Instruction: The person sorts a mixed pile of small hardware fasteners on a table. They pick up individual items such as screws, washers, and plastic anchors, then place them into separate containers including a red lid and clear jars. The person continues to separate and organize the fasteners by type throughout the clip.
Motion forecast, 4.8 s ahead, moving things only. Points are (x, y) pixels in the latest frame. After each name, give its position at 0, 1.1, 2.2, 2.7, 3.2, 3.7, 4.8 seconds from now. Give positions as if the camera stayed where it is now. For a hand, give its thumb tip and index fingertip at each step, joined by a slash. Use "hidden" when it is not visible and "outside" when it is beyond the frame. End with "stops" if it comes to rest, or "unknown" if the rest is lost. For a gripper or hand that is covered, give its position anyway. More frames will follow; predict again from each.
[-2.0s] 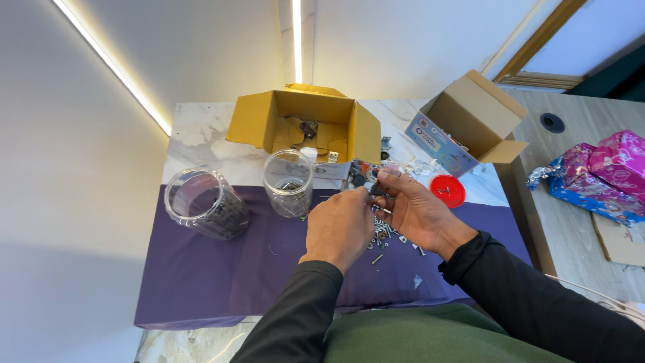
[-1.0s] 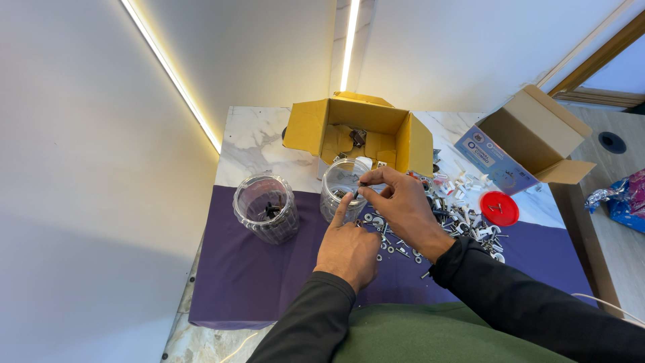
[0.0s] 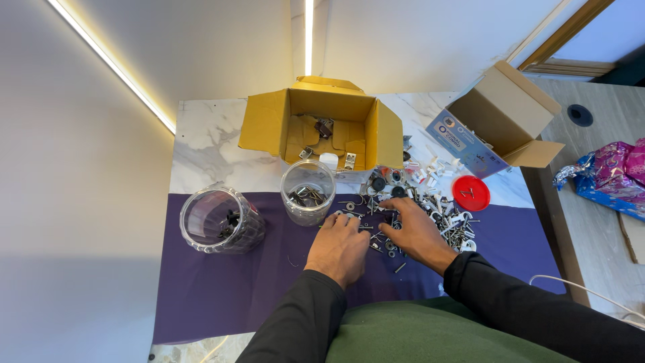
left hand: (357, 255)/(359, 243) (363, 253)/(360, 236) (362, 253)/(358, 235) (362, 259)/(359, 244) (359, 256)/(355, 237) (353, 229)/(349, 213) (355, 237)/(348, 226)
right hand: (380, 228)/(382, 205) (390, 239)/(381, 217) (373, 220)/(355, 206) (371, 218)/(354, 205) (373, 219)/(357, 208) (376, 221)/(358, 211) (368, 221)/(367, 216)

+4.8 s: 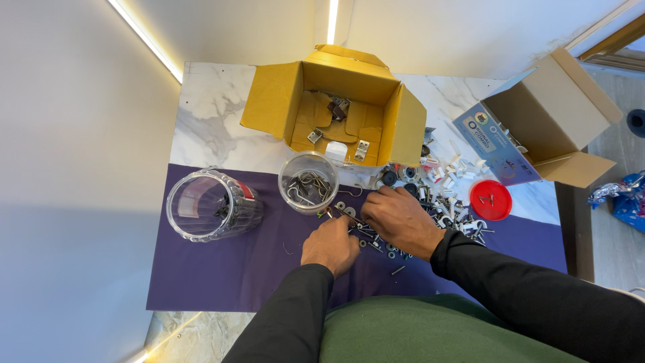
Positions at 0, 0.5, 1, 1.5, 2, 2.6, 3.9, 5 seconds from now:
small steel washer: hidden (404, 197) (480, 212) (481, 216) (477, 215) hidden (485, 216) (485, 216)
left hand: (352, 240)/(347, 225) (378, 239)/(376, 226) (406, 254)/(406, 247) (407, 255)/(405, 248) (405, 257)/(402, 249) (393, 248)/(387, 236) (385, 218)/(377, 218) (404, 237)/(397, 234)
right hand: (369, 224)/(368, 218) (406, 200)/(408, 195) (479, 213)/(481, 212) (480, 217)/(480, 215) (482, 217)/(478, 212) (443, 232)/(439, 228) (428, 268)/(424, 253) (429, 261)/(424, 246)

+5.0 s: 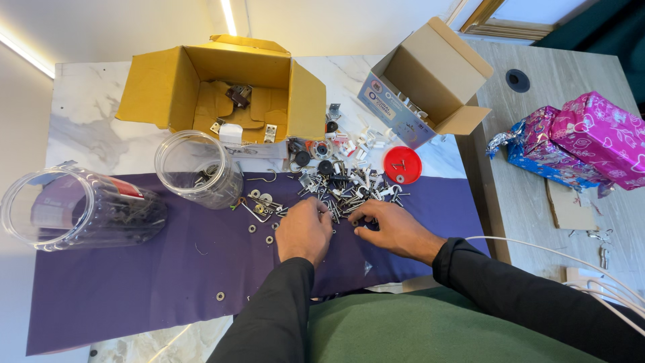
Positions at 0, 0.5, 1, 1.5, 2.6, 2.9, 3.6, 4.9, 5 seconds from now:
small steel washer: hidden (365, 200) (413, 184) (408, 180) stops
left hand: (329, 215)/(323, 214) (359, 202)/(359, 205) (343, 203)/(344, 202) (331, 210)/(333, 210) (321, 220)/(324, 220) (316, 227)/(319, 223) (328, 230)/(324, 224) (340, 228)/(333, 228) (344, 246)/(338, 247)
right hand: (357, 234)/(352, 221) (372, 200)/(366, 201) (415, 186)/(415, 184) (410, 181)/(411, 178) (361, 223)/(357, 217) (356, 232)/(354, 224) (358, 233)/(358, 227) (365, 249)/(362, 249) (363, 246)/(361, 244)

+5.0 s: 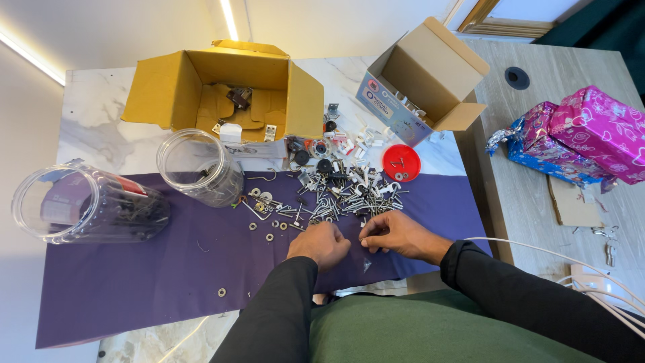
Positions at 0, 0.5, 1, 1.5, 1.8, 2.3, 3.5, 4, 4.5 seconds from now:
small metal washer: hidden hidden hidden hidden hidden hidden (398, 189) (391, 186) (406, 176)
left hand: (345, 244)/(339, 245) (343, 216)/(337, 216) (377, 239)/(373, 241) (402, 249)/(394, 247) (382, 236)/(377, 236) (375, 233)/(369, 232) (398, 252)/(394, 250) (370, 199)/(364, 202) (373, 175)/(370, 178)
right hand: (364, 243)/(362, 242) (363, 222)/(361, 220) (396, 208)/(396, 207) (399, 212)/(397, 209) (401, 202)/(400, 201) (406, 199)/(406, 199) (399, 192)/(400, 191) (389, 188)/(390, 188) (405, 180)/(406, 178)

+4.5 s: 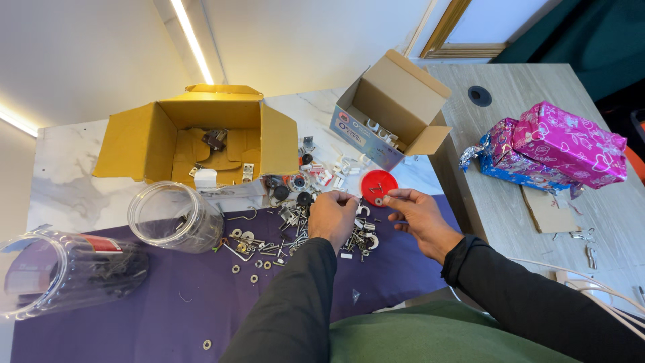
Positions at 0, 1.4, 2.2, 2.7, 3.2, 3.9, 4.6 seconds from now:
tiny metal washer: (359, 201) (362, 196) (399, 188) stops
left hand: (354, 200)/(352, 202) (363, 203)/(360, 199) (351, 214)/(349, 212) (337, 221)/(339, 219) (310, 235)/(312, 234) (266, 241)/(249, 232) (259, 238)/(254, 225)
right hand: (387, 200)/(387, 198) (369, 199)/(365, 205) (402, 190)/(400, 193) (404, 199)/(400, 195) (371, 207)/(366, 206) (319, 228)/(319, 221) (319, 229)/(320, 226)

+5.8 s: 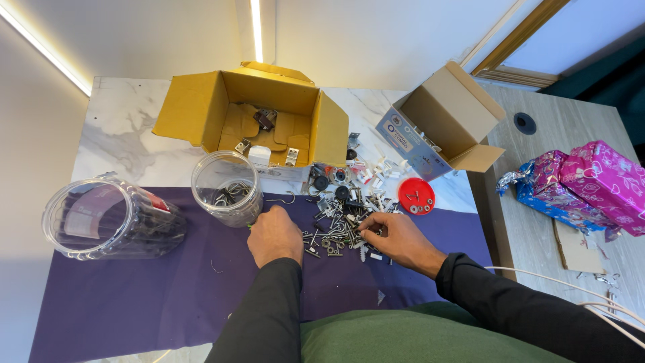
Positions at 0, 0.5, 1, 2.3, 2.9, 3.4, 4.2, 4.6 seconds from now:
large flat washer: hidden hidden hidden hidden hidden (371, 211) (419, 205) (418, 204)
left hand: (286, 225)/(281, 223) (289, 222)/(282, 225) (293, 222)/(280, 223) (299, 218)/(288, 220) (308, 211)/(292, 209) (366, 209)/(360, 212) (364, 212)/(367, 212) (363, 215)/(365, 215)
right hand: (364, 234)/(363, 232) (367, 237)/(365, 234) (370, 237)/(370, 236) (371, 237)/(370, 234) (371, 235)/(368, 231) (371, 219)/(365, 212) (417, 204)/(420, 202) (415, 202)/(419, 203)

